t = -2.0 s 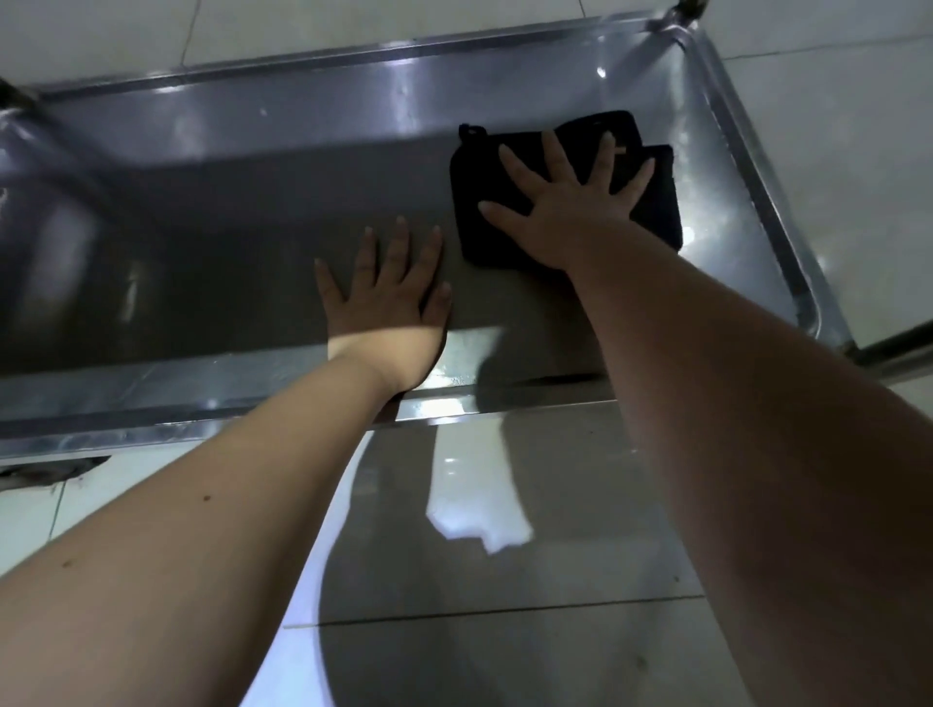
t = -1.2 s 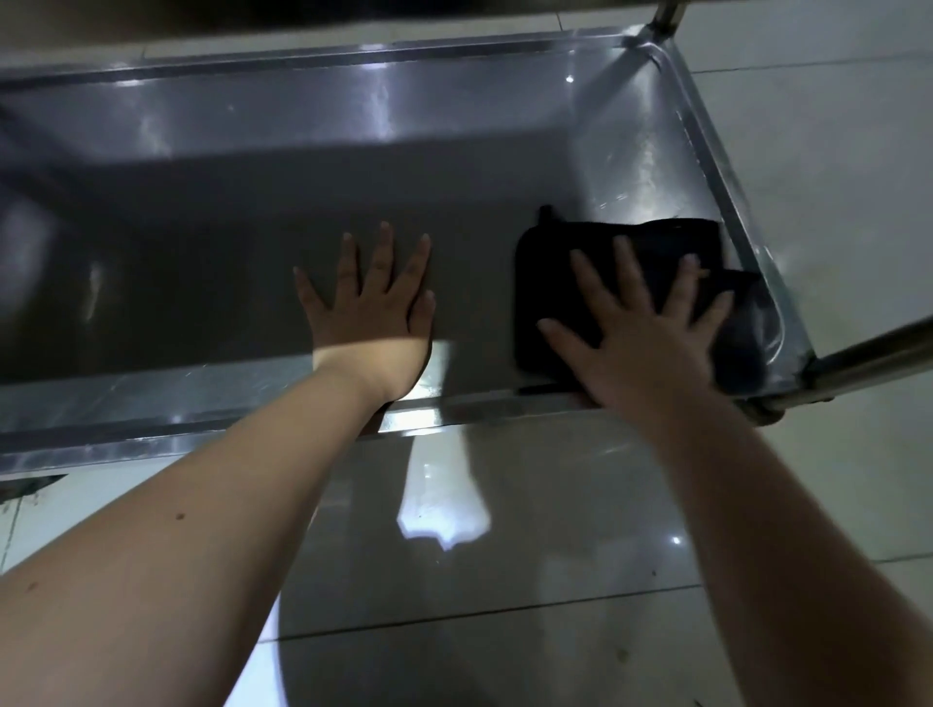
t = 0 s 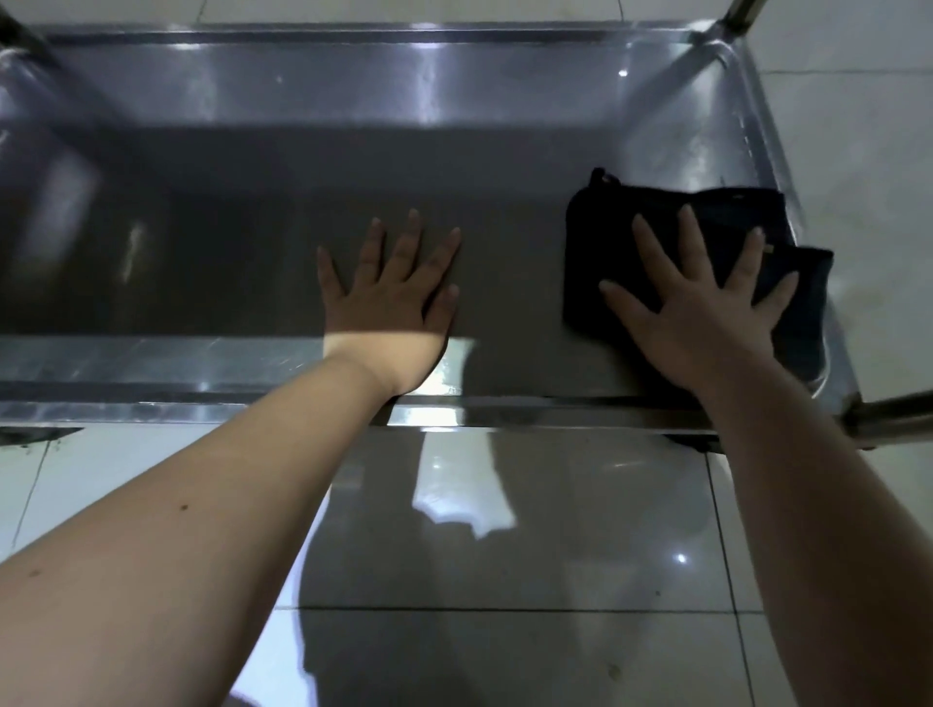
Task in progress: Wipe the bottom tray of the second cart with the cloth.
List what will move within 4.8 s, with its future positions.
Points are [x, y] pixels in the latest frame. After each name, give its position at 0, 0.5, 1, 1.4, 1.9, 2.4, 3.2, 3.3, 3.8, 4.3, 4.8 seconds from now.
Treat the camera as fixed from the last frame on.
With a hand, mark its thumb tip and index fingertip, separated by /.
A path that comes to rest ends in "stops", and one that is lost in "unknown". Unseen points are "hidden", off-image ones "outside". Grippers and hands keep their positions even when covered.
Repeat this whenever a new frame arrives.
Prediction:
black folded cloth: [694, 283] [559, 324] [635, 341] [494, 327] [384, 231] [354, 313] [358, 295] [349, 292] [377, 284] [352, 299] [352, 285]
left hand: [445, 285]/[452, 224] [433, 281]/[445, 224] [425, 291]/[451, 229] [478, 311]/[485, 249] [454, 236]/[425, 172] [422, 356]/[411, 281] [314, 309]/[315, 282] [293, 296]/[298, 278] [348, 259]/[340, 203] [393, 318]/[381, 250] [344, 250]/[336, 197]
right hand: [606, 287]/[642, 223] [455, 348]/[487, 271] [539, 356]/[580, 278] [572, 254]/[588, 203] [515, 312]/[538, 244] [470, 264]/[483, 211] [442, 314]/[455, 297] [431, 306]/[444, 287] [413, 242]/[422, 187] [455, 254]/[464, 212] [410, 226]/[411, 205]

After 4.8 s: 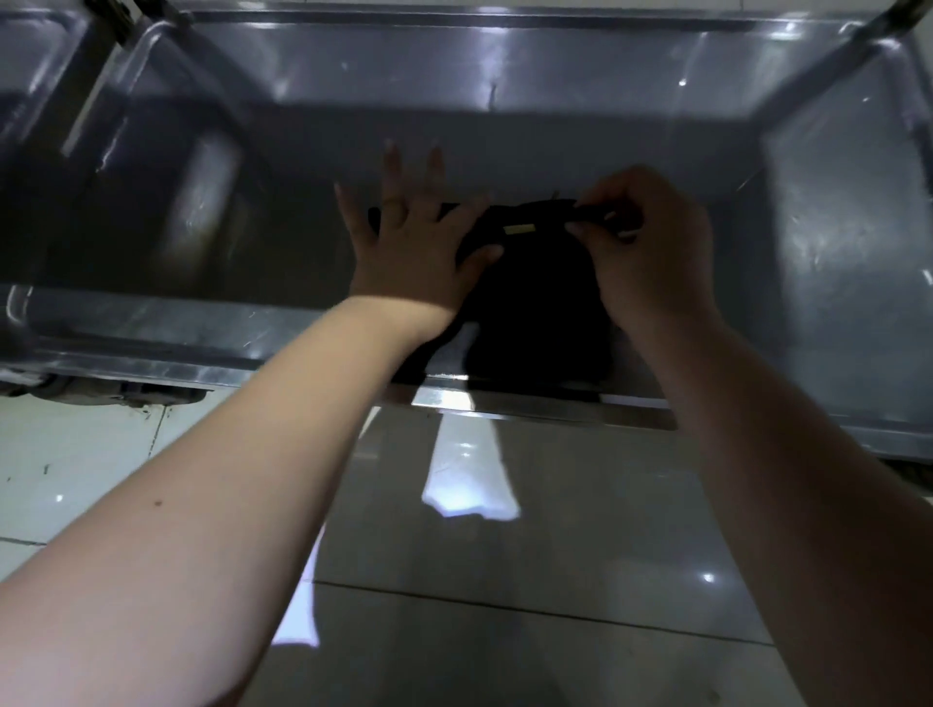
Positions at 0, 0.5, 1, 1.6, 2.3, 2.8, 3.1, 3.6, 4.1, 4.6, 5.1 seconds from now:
black folded cloth: [496, 280] [513, 264] [490, 286] [442, 327] [325, 295] [261, 246] [270, 239] [251, 323] [238, 202] [94, 265] [137, 310]
left hand: [491, 244]/[483, 189] [449, 210]/[451, 179] [573, 297]/[552, 224] [520, 362]/[516, 279] [404, 322]/[388, 241] [334, 254]/[312, 188] [343, 244]/[327, 180] [320, 340]/[307, 251] [309, 202]/[288, 143] [166, 272]/[151, 201] [204, 328]/[194, 247]
right hand: [570, 225]/[580, 204] [582, 217]/[594, 198] [607, 248]/[621, 196] [604, 248]/[618, 198] [569, 268]/[601, 205] [420, 269]/[442, 208] [409, 276]/[438, 207] [364, 257]/[366, 198] [344, 273]/[355, 214] stops

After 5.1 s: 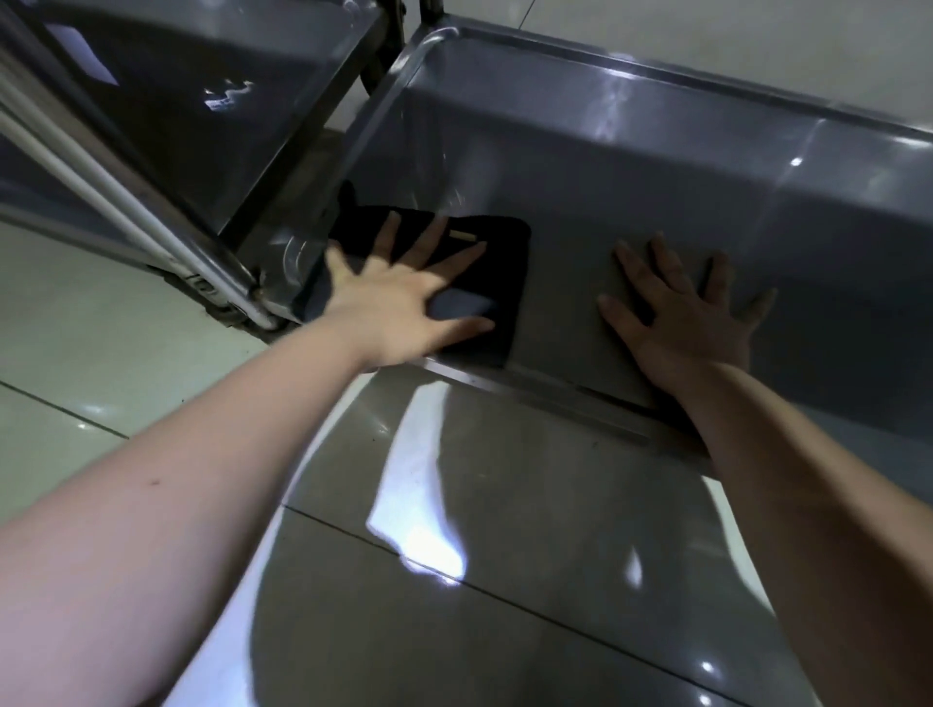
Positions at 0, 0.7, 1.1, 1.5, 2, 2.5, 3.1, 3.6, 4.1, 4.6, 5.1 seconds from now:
black folded cloth: [420, 287] [430, 177] [427, 270] [427, 295] [557, 242] [737, 374] [775, 384] outside outside [889, 430] [913, 436]
left hand: [485, 321]/[478, 241] [504, 197]/[488, 138] [493, 306]/[493, 232] [495, 336]/[490, 254] [645, 268]/[616, 198] [836, 430]/[810, 337] [661, 354]/[650, 292] [699, 380]/[656, 294] [749, 372]/[760, 318] [742, 368]/[760, 320] [848, 503]/[880, 421]
right hand: [604, 298]/[624, 244] [552, 289]/[584, 236] [552, 283]/[585, 233] [668, 324]/[687, 267] [801, 363]/[843, 310] [904, 328]/[893, 306] [699, 377]/[707, 315] [853, 405]/[887, 341] outside [781, 414]/[810, 347] [908, 527]/[891, 465]

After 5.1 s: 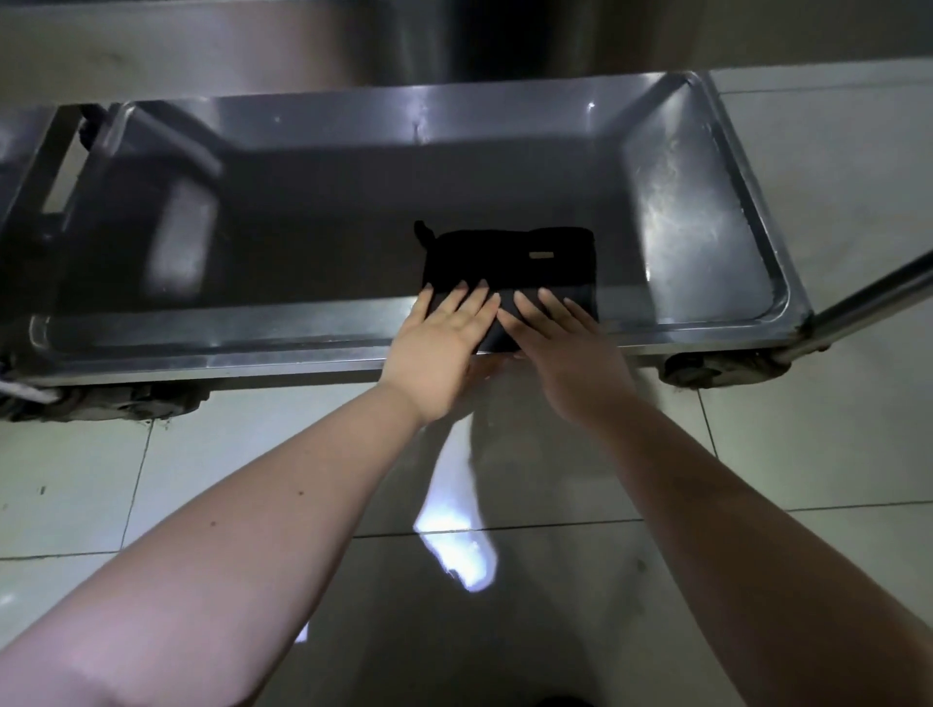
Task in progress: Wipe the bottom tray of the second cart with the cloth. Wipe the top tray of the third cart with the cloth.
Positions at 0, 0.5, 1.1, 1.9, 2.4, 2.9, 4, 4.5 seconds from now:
black folded cloth: [510, 289] [443, 340] hidden hidden hidden hidden hidden hidden
left hand: [495, 350]/[493, 287] [382, 336]/[432, 278] unknown
right hand: [531, 349]/[509, 313] [485, 356]/[459, 322] unknown

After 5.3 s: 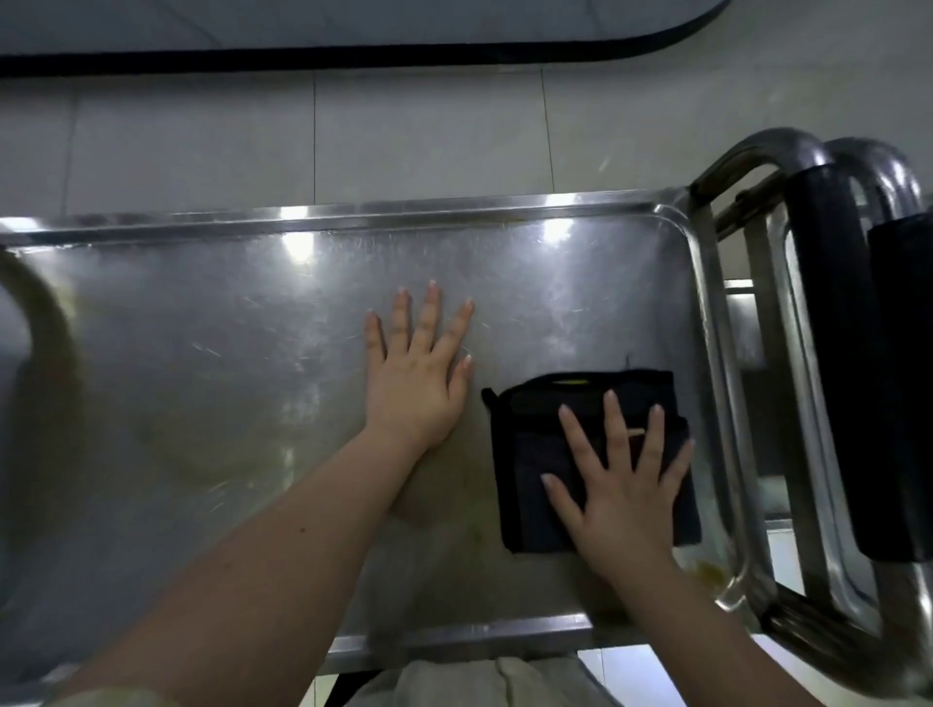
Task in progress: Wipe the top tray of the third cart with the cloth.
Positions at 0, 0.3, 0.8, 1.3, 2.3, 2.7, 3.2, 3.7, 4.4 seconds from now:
black folded cloth: [593, 461] [593, 469] [511, 266] [531, 429] [516, 279] [536, 475] [554, 463] [649, 367] [588, 527]
left hand: [464, 353]/[461, 297] [421, 335]/[418, 281] [400, 326]/[388, 273] [396, 328]/[389, 275] [400, 325]/[392, 271] [405, 327]/[395, 273] [443, 338]/[436, 286] [460, 338]/[449, 282] [464, 342]/[454, 287]
right hand: [549, 466]/[570, 406] [550, 482]/[566, 418] [464, 274]/[484, 219] [483, 432]/[509, 368] [472, 276]/[505, 226] [492, 478]/[516, 416] [511, 462]/[531, 399] [606, 372]/[627, 315] [548, 532]/[573, 466]

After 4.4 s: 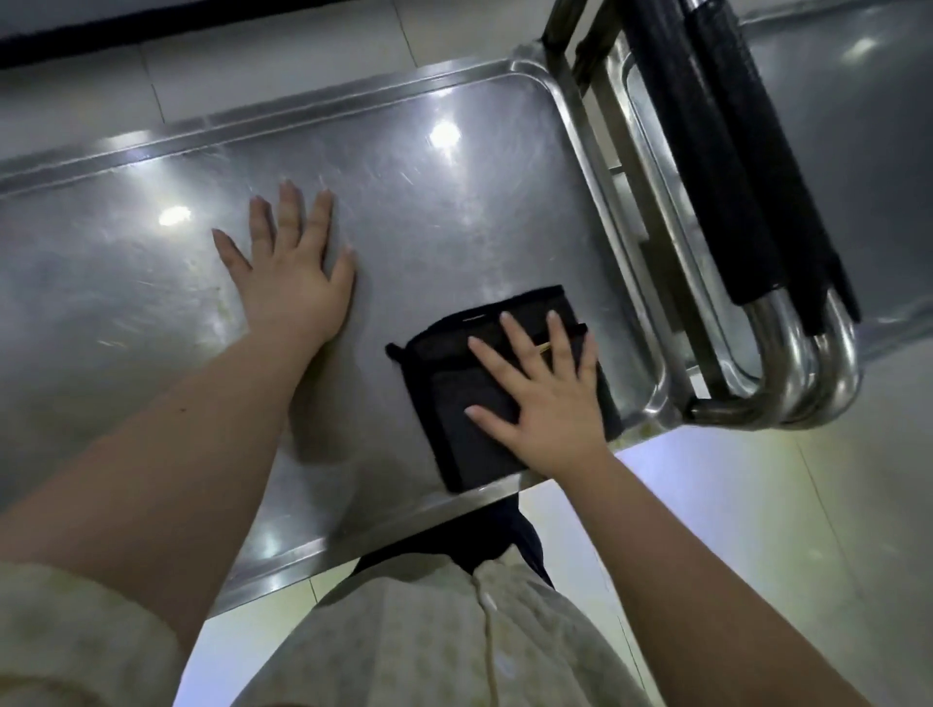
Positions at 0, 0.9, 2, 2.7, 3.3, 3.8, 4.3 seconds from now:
black folded cloth: [507, 388] [581, 385] [592, 351] [402, 445] [309, 323] [259, 224] [331, 432]
left hand: [345, 249]/[320, 196] [346, 245]/[324, 194] [295, 253]/[279, 203] [151, 347]/[127, 294] [142, 342]/[120, 289] [141, 341]/[119, 288] [138, 342]/[112, 289]
right hand: [473, 404]/[481, 337] [552, 401]/[563, 336] [557, 359]/[576, 300] [358, 471]/[366, 399] [273, 353]/[280, 283] [211, 243]/[223, 179] [288, 464]/[293, 387]

